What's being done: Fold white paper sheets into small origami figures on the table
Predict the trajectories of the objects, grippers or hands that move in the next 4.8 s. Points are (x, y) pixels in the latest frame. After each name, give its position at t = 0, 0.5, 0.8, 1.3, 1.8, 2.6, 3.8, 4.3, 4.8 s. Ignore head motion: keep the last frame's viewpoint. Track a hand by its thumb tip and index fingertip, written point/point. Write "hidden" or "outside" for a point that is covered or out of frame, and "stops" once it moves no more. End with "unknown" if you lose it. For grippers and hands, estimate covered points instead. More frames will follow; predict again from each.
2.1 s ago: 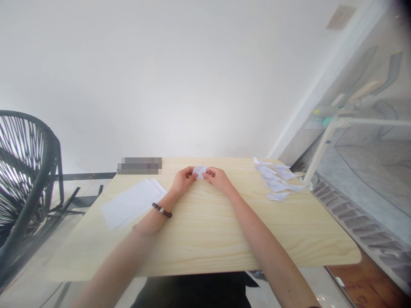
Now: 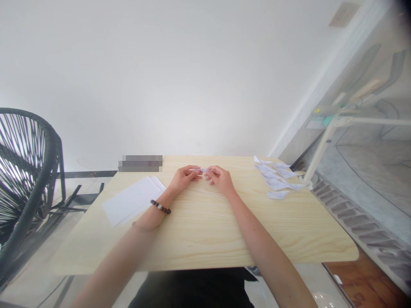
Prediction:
right hand: (208, 172)/(207, 170) (206, 175)/(204, 172) (207, 175)/(204, 172) (208, 174)/(203, 172) (209, 172)/(205, 174) (209, 172)/(208, 174) (208, 173)/(210, 173) (208, 174)/(208, 172) (207, 174)/(208, 182)

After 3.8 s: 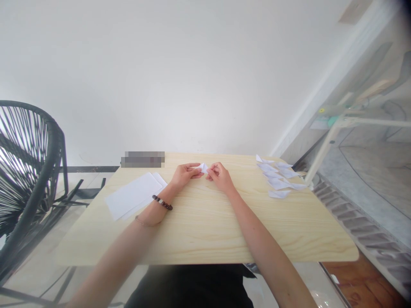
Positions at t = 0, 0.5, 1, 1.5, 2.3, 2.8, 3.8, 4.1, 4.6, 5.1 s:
right hand: (210, 170)/(212, 170) (210, 171)/(210, 170) (209, 171)/(210, 179) (213, 168)/(214, 176) (210, 170)/(207, 170) (208, 171)/(205, 171) (210, 171)/(207, 170) stops

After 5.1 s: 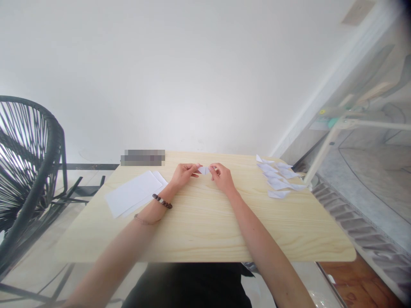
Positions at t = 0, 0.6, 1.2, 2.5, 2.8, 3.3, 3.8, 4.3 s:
left hand: (200, 166)/(203, 168) (204, 171)/(206, 172) (203, 171)/(204, 172) (202, 171)/(203, 172) (204, 173)/(202, 166) (205, 176)/(205, 171) (204, 175)/(204, 171) (200, 166)/(202, 167)
right hand: (212, 168)/(209, 169) (209, 171)/(207, 171) (208, 171)/(209, 178) (207, 174)/(209, 180) (209, 171)/(209, 178) (210, 171)/(210, 179) (207, 173)/(208, 181) (210, 170)/(211, 178)

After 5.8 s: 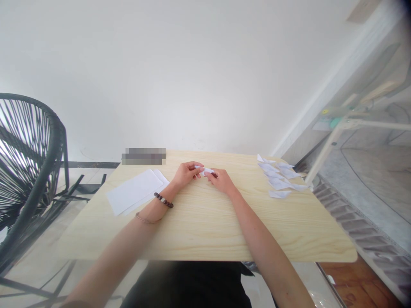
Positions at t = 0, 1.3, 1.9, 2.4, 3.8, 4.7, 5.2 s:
left hand: (204, 169)/(204, 167) (204, 168)/(204, 167) (203, 170)/(204, 170) (204, 170)/(204, 171) (204, 169)/(206, 177) (207, 176)/(208, 170) (207, 176)/(207, 170)
right hand: (207, 174)/(207, 179) (207, 172)/(206, 176) (213, 167)/(214, 177) (212, 167)/(214, 178) (212, 168)/(211, 168) (209, 171)/(206, 165) (210, 170)/(207, 165)

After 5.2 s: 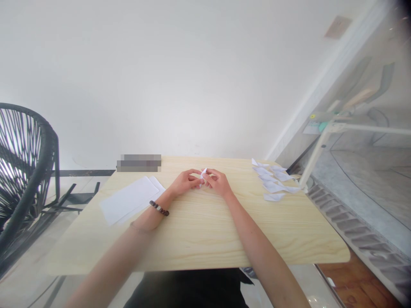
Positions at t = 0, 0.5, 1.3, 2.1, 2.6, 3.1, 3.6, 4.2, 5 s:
left hand: (203, 182)/(203, 175) (202, 180)/(202, 175) (202, 179)/(202, 174) (201, 180)/(203, 174) (199, 173)/(203, 180) stops
right hand: (206, 176)/(203, 170) (205, 175)/(202, 171) (206, 176)/(202, 170) (207, 179)/(205, 178) (204, 179)/(205, 181) stops

